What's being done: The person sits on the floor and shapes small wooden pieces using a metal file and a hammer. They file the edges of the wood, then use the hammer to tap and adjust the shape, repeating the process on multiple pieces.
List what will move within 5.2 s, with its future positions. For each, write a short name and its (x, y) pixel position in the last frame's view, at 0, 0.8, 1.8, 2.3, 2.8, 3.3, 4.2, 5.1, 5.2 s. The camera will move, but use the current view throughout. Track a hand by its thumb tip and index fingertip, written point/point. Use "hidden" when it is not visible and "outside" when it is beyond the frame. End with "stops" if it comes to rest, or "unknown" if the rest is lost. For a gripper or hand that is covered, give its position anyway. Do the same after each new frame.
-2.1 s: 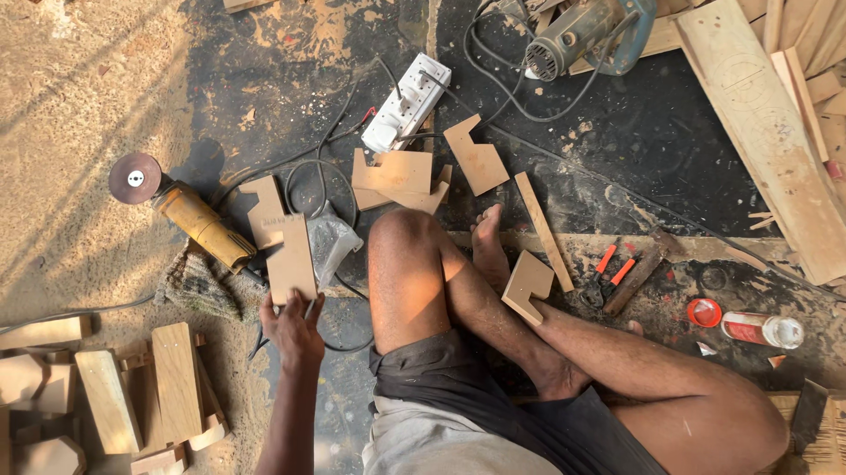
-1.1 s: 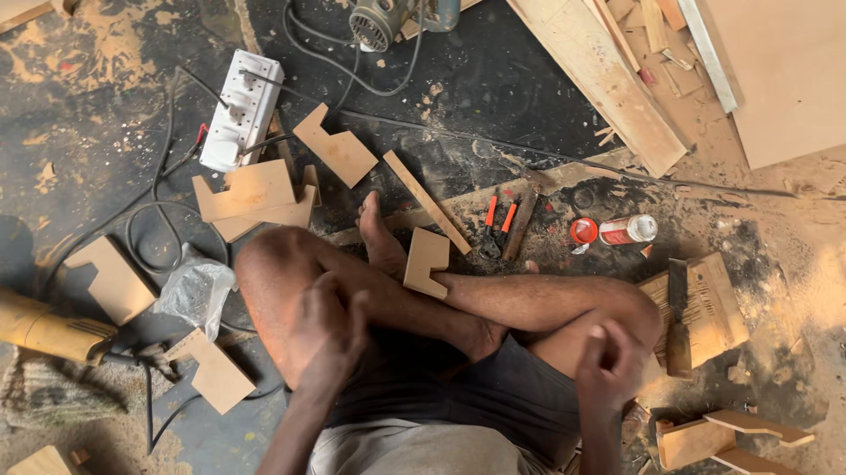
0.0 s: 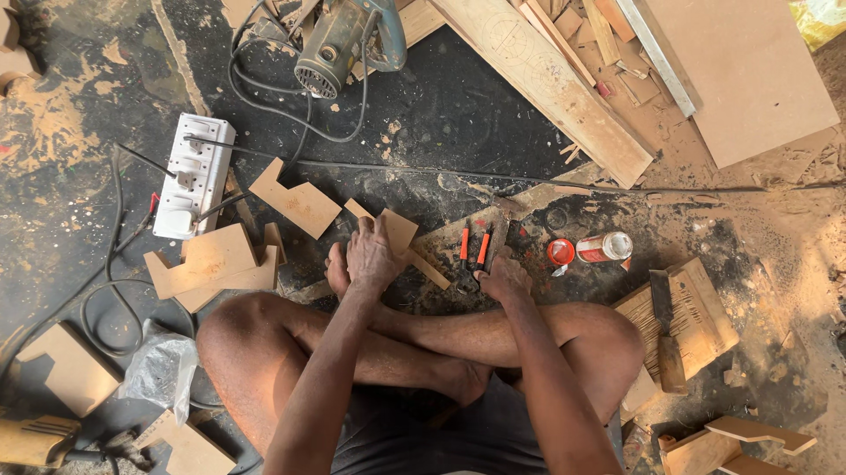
notched wooden piece with nails: (391, 236) (392, 211) (398, 209) (396, 207) (394, 207) (395, 207) (396, 207) (391, 198) (394, 210)
claw hammer: (500, 237) (500, 237) (500, 239) (445, 225) (432, 224) (433, 218) (436, 220) (468, 208) (465, 213)
thin wooden strip: (400, 247) (403, 222) stops
left hand: (409, 255)/(380, 208) (399, 231)/(388, 179) (401, 236)/(397, 187) (403, 235)/(394, 186) (402, 235)/(393, 185) (401, 234)/(393, 185) (403, 232)/(394, 182) (389, 210)/(382, 205) (394, 220)/(386, 216)
right hand: (476, 275)/(511, 250) (413, 273)/(430, 258) (487, 255)/(496, 258) (451, 251)/(466, 219) (439, 251)/(446, 218) (441, 247)/(449, 214) (442, 248)/(449, 213) (462, 237)/(485, 209) (459, 239)/(482, 210)

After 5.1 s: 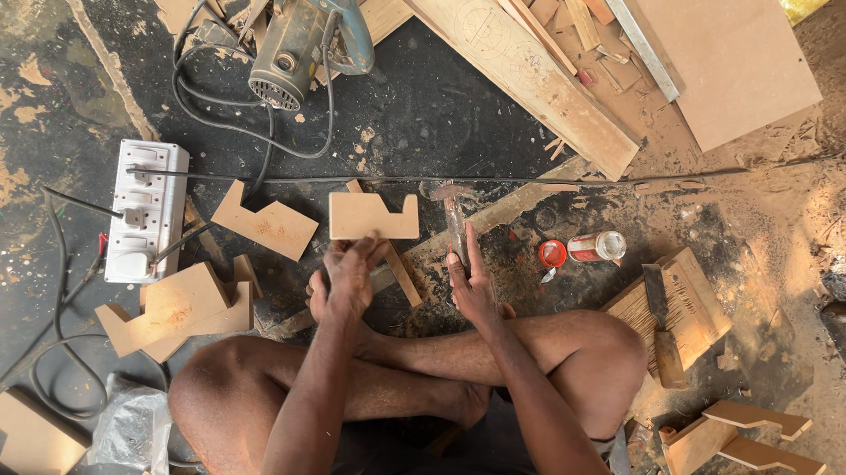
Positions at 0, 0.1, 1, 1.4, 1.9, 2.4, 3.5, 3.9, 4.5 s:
notched wooden piece with nails: (371, 219) (376, 230) (371, 231) (370, 234) (371, 234) (370, 234) (371, 228) (381, 230) (377, 291)
claw hammer: (456, 226) (453, 230) (436, 240) (419, 244) (423, 242) (418, 247) (475, 230) (494, 239) (496, 236)
orange-handled pincers: (460, 266) (460, 266) (460, 266) (460, 266) (460, 266) (460, 266) (460, 266) (460, 266) (478, 271)
left hand: (372, 233)/(363, 228) (378, 243)/(368, 237) (364, 262)/(356, 204) (362, 260)/(367, 213) (360, 261)/(368, 213) (362, 266)/(367, 214) (365, 263)/(359, 214) (356, 241)/(383, 237) (353, 309)/(376, 289)
right hand: (452, 257)/(473, 223) (449, 258)/(470, 224) (439, 269)/(453, 232) (432, 275)/(436, 239) (433, 273)/(437, 237) (432, 275)/(437, 239) (470, 252)/(473, 246) (445, 265)/(474, 247) (491, 250)/(485, 251)

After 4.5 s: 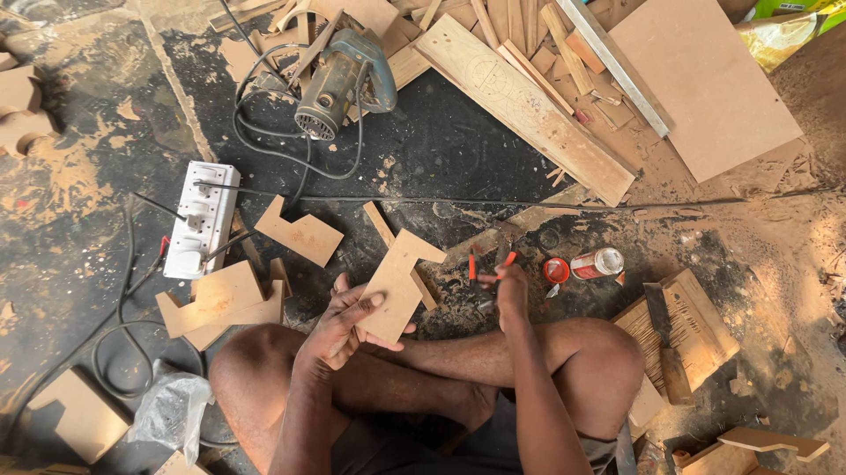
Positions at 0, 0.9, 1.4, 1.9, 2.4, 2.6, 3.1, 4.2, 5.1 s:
notched wooden piece with nails: (395, 285) (423, 366) (426, 385) (427, 385) (431, 393) (430, 392) (423, 389) (376, 316) (396, 331)
orange-handled pincers: (486, 276) (530, 341) (502, 379) (510, 404) (518, 391) (526, 369) (503, 389) (549, 357) (498, 370)
left hand: (374, 298)/(394, 285) (408, 374)/(426, 354) (415, 384)/(432, 364) (419, 386)/(430, 366) (424, 396)/(436, 372) (423, 400)/(436, 370) (418, 394)/(429, 375) (387, 332)/(385, 314) (420, 335)/(413, 308)
right hand: (500, 264)/(495, 266) (548, 306)/(518, 287) (511, 345)/(489, 314) (549, 361)/(505, 318) (571, 335)/(527, 333) (597, 301)/(553, 307) (546, 354)/(493, 332) (631, 340)/(567, 315) (564, 362)/(513, 325)

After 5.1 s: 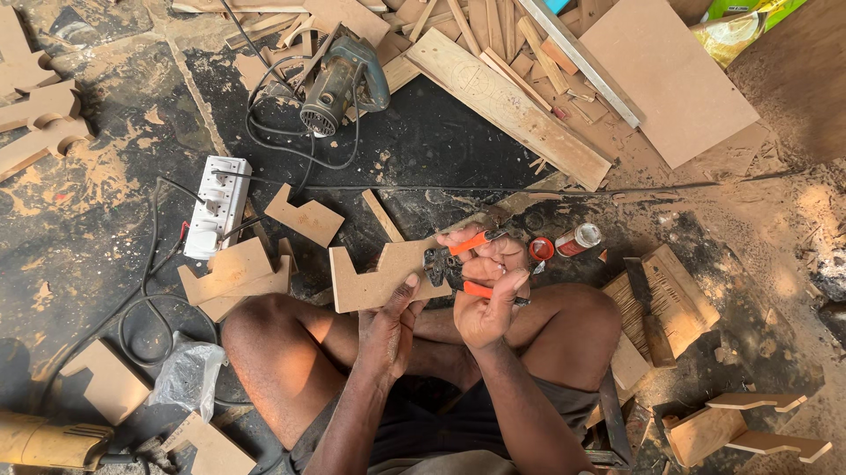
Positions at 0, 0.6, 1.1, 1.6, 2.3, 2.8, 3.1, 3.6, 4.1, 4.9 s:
notched wooden piece with nails: (389, 280) (395, 284) (395, 286) (376, 289) (397, 285) (471, 294) (640, 304) (660, 369) (638, 351) (636, 339)
orange-handled pincers: (464, 267) (480, 260) (477, 265) (493, 254) (473, 263) (469, 270) stops
left hand: (410, 280)/(404, 262) (418, 289)/(392, 263) (416, 292)/(389, 266) (395, 300)/(384, 281) (396, 309)/(379, 280) (441, 326)/(434, 296) (436, 324)/(436, 300) (408, 323)/(408, 308) (408, 325)/(408, 312) (356, 270)/(336, 258)
right hand: (524, 274)/(483, 250) (558, 228)/(521, 230) (553, 238)/(511, 233) (531, 227)/(500, 222) (466, 252)/(465, 250) (482, 318)/(473, 307) (606, 346)/(605, 332) (637, 395)/(635, 394) (629, 374)/(633, 378) (639, 357)/(641, 357)

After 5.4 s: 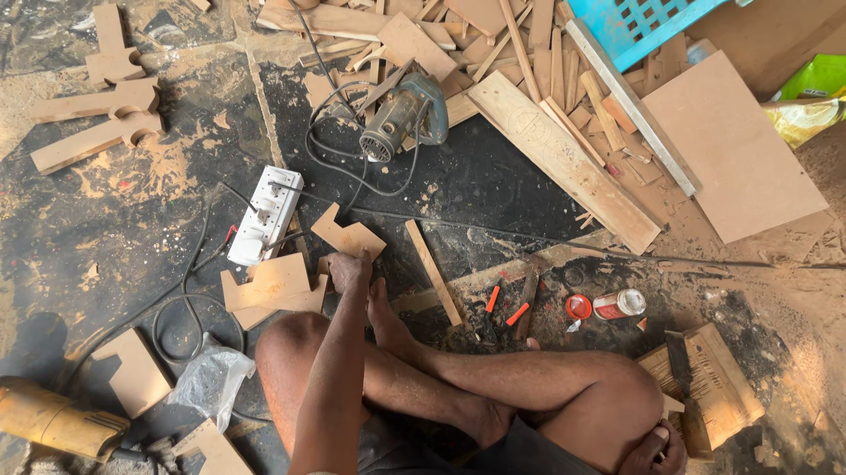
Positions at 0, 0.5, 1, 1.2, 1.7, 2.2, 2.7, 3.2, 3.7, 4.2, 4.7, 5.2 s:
notched wooden piece with printed text: (348, 237) (355, 234) (450, 318) (454, 365) (475, 350) (422, 372) (411, 365) (420, 382) (444, 359) (436, 350) (429, 359) (431, 359)
long flat metal file: outside outside outside outside outside outside (613, 473) outside outside (622, 462) (536, 454) (530, 455)
left hand: (371, 249)/(336, 260) (378, 238)/(358, 247) (430, 298)/(425, 294) (436, 334)/(430, 340) (467, 398)/(442, 311) (423, 390)/(418, 341) (400, 374)/(411, 337) (422, 402)/(420, 352) (458, 392)/(432, 322) (450, 390)/(421, 306) (442, 396)/(421, 318) (442, 395)/(424, 318)
right hand: (440, 345)/(463, 312) (343, 317)/(367, 263) (559, 367)/(553, 348) (495, 350)/(480, 337) (479, 373)/(493, 359) (642, 450)/(646, 437) outside outside outside outside outside outside

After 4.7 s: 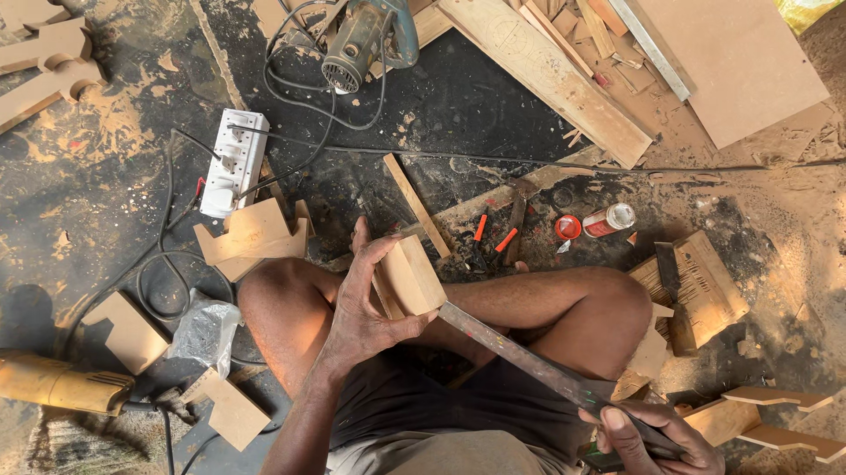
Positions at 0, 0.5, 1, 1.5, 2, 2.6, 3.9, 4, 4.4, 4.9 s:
long flat metal file: (526, 360) (520, 362) (520, 365) (516, 370) (505, 379) (506, 378) (492, 384) stops
right hand: (615, 409)/(611, 408) (613, 409)/(609, 410) (611, 416)/(606, 417) (617, 428)/(617, 423) (588, 452)/(582, 446) (584, 467)/(577, 452) (585, 459)/(573, 453) stops

